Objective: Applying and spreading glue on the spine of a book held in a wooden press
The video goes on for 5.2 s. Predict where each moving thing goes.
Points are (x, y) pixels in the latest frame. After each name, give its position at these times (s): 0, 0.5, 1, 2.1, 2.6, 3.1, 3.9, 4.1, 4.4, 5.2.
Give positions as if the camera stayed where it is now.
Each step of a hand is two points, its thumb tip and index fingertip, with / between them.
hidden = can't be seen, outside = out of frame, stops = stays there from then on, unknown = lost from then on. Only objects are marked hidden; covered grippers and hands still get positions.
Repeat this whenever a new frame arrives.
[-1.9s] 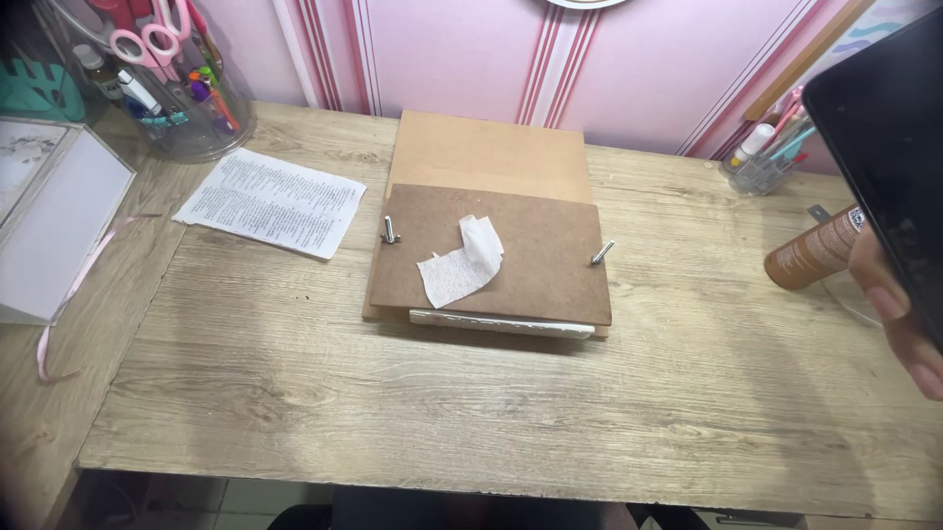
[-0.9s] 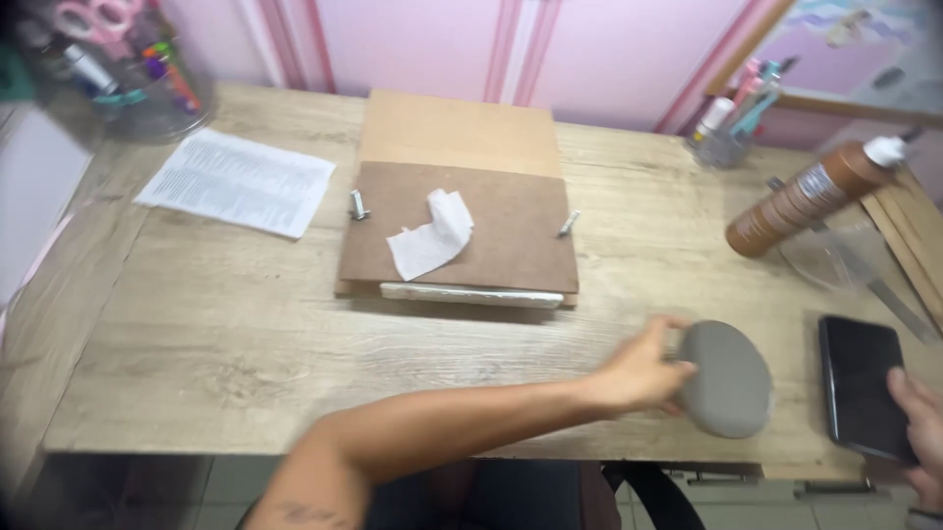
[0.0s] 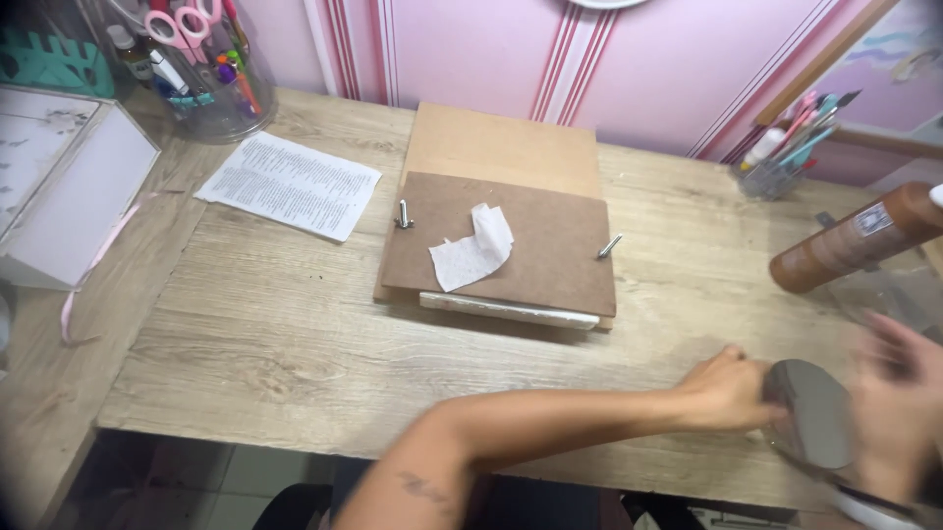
white fabric strip: (476, 252) (490, 235) (512, 285) (522, 380) stops
wooden press with clamped book: (501, 224) (501, 224) (501, 224) (501, 224) (511, 213) (546, 196) (543, 185) (521, 204) (515, 213) (508, 217)
brown glue bottle: (855, 240) (855, 240) (855, 240) (855, 240) (855, 240) (855, 240) (855, 240) (871, 227) (840, 218) (590, 368)
small black nozzle cap: outside outside outside outside outside outside outside outside (935, 148) hidden
left hand: (782, 416)/(774, 375) (466, 252)/(476, 243) (501, 299)/(494, 297) (443, 320)/(451, 303) (387, 291)/(413, 243) (426, 237)/(432, 203) (466, 231)/(444, 181) (436, 270)/(438, 230) (424, 276)/(454, 254) (530, 286)/(533, 277)
right hand: (869, 318)/(873, 303) (511, 250)/(497, 208) (549, 312)/(538, 292) (608, 343)/(616, 302) (603, 329)/(608, 273) (636, 268)/(683, 221) outside (901, 180)/outside (800, 211)/(882, 192) (568, 402)/(549, 328)

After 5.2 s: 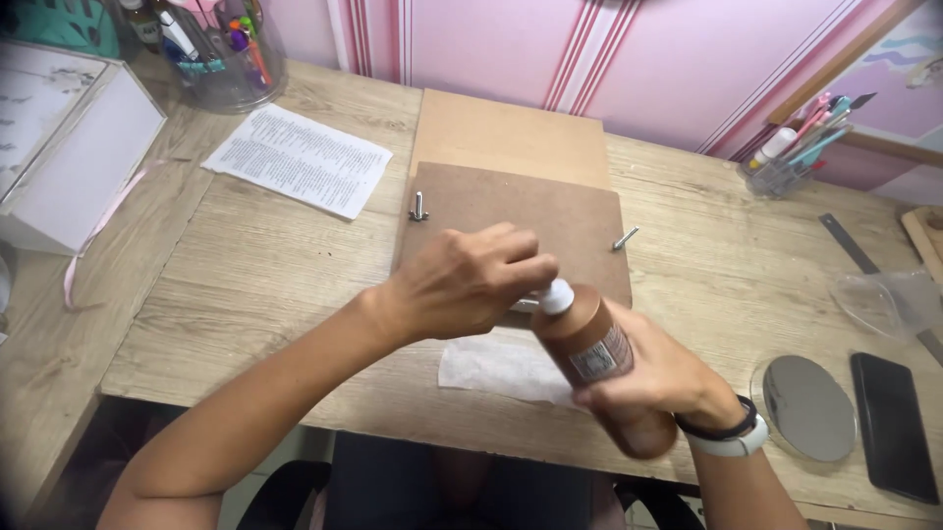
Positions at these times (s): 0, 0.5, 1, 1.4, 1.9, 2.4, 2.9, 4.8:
wooden press with clamped book: (513, 206) (513, 206) (513, 206) (515, 216) (561, 203) (617, 344) outside (561, 513)
brown glue bottle: (601, 368) (754, 312) (734, 289) (767, 283) (767, 283) (767, 283) (767, 283) (803, 460)
left hand: (537, 282)/(540, 273) (430, 215)/(424, 215) (326, 259)/(318, 238) (377, 283)/(433, 229) (402, 187)/(410, 153) (421, 475)/(326, 325) outside outside/(451, 466)
right hand: (571, 399)/(553, 324) (684, 330)/(758, 263) (702, 308)/(803, 289) (618, 309)/(641, 263) (658, 276)/(726, 234) (790, 429)/(859, 326) outside/(719, 515) (772, 422)/(762, 388)

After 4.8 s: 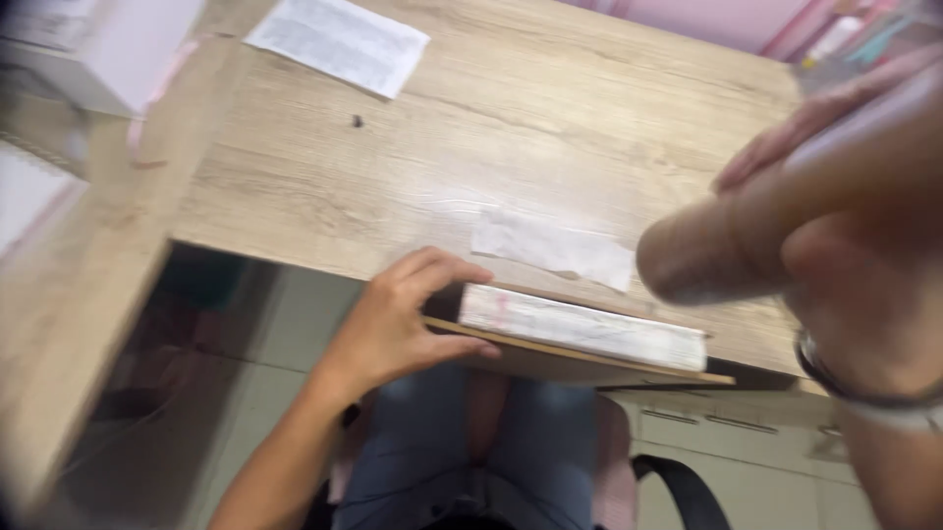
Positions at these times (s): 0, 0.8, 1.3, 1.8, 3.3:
brown glue bottle: (803, 199) (652, 157) (658, 159) (627, 152) (892, 181)
left hand: (491, 357)/(482, 282) (506, 362)/(487, 271) (500, 366)/(479, 221) (587, 299)/(554, 172) (638, 298)/(630, 143)
right hand: (780, 256)/(775, 236) (646, 154)/(623, 95) (619, 186)/(624, 77) (589, 147)/(565, 99) (769, 200)/(867, 89)

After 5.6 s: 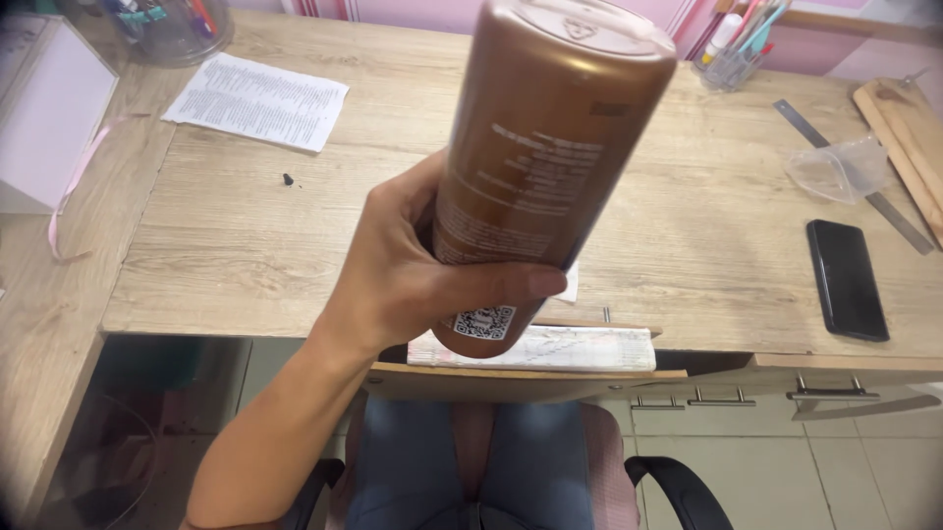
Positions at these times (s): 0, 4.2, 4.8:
round gold-rimmed mirror: hidden (873, 134) (744, 229)
brown glue bottle: (530, 177) (533, 166) (537, 206)
left hand: (548, 290)/(533, 196) (544, 285)/(534, 176) (534, 332)/(523, 232)

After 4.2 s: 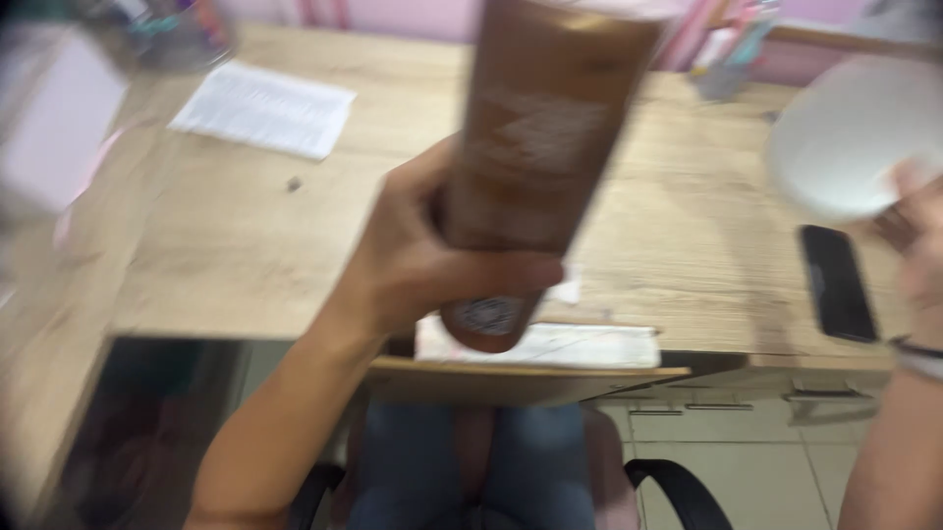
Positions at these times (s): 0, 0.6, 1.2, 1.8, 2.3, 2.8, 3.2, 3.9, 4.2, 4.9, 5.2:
round gold-rimmed mirror: (858, 137) (736, 230) (686, 290) stops
brown glue bottle: (538, 162) (543, 199) (619, 213) (523, 200) (510, 204) (515, 212) (517, 229) (548, 204) (551, 186) (602, 215) (612, 211)
left hand: (550, 275)/(538, 173) (541, 320)/(529, 225) (572, 333)/(474, 91) (489, 315)/(408, 222) (465, 315)/(377, 229) (471, 321)/(386, 237) (489, 337)/(405, 240) (492, 320)/(443, 319) (497, 302)/(450, 300) (545, 328)/(510, 319) (557, 320)/(529, 306)
right hand: (898, 181)/(912, 172) (757, 238)/(764, 250) (566, 287)/(549, 180) (481, 234)/(496, 195) (453, 236)/(475, 213) (463, 246)/(484, 222) (568, 252)/(503, 209) (584, 187)/(525, 223) (592, 158)/(544, 197) (647, 189)/(583, 227) (663, 180)/(599, 222)

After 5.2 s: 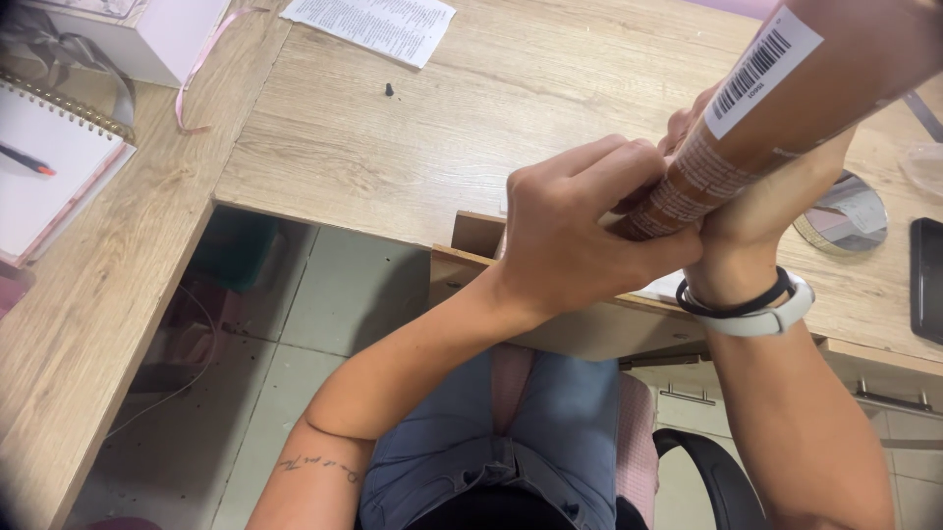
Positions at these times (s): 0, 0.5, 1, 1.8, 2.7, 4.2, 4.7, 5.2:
brown glue bottle: (766, 110) (732, 79) (781, 107) (840, 139) (897, 201) (937, 227) outside (936, 207)
left hand: (678, 219)/(657, 194) (644, 186)/(613, 173) (709, 212)/(671, 193) (737, 213)/(715, 200) (798, 264)/(786, 243) (879, 271)/(884, 223) (924, 286)/(923, 238) (902, 254)/(891, 209)
right hand: (827, 89)/(736, 133) (799, 55)/(696, 85) (851, 89)/(752, 117) (933, 117)/(795, 119) (941, 169)/(836, 198) unknown

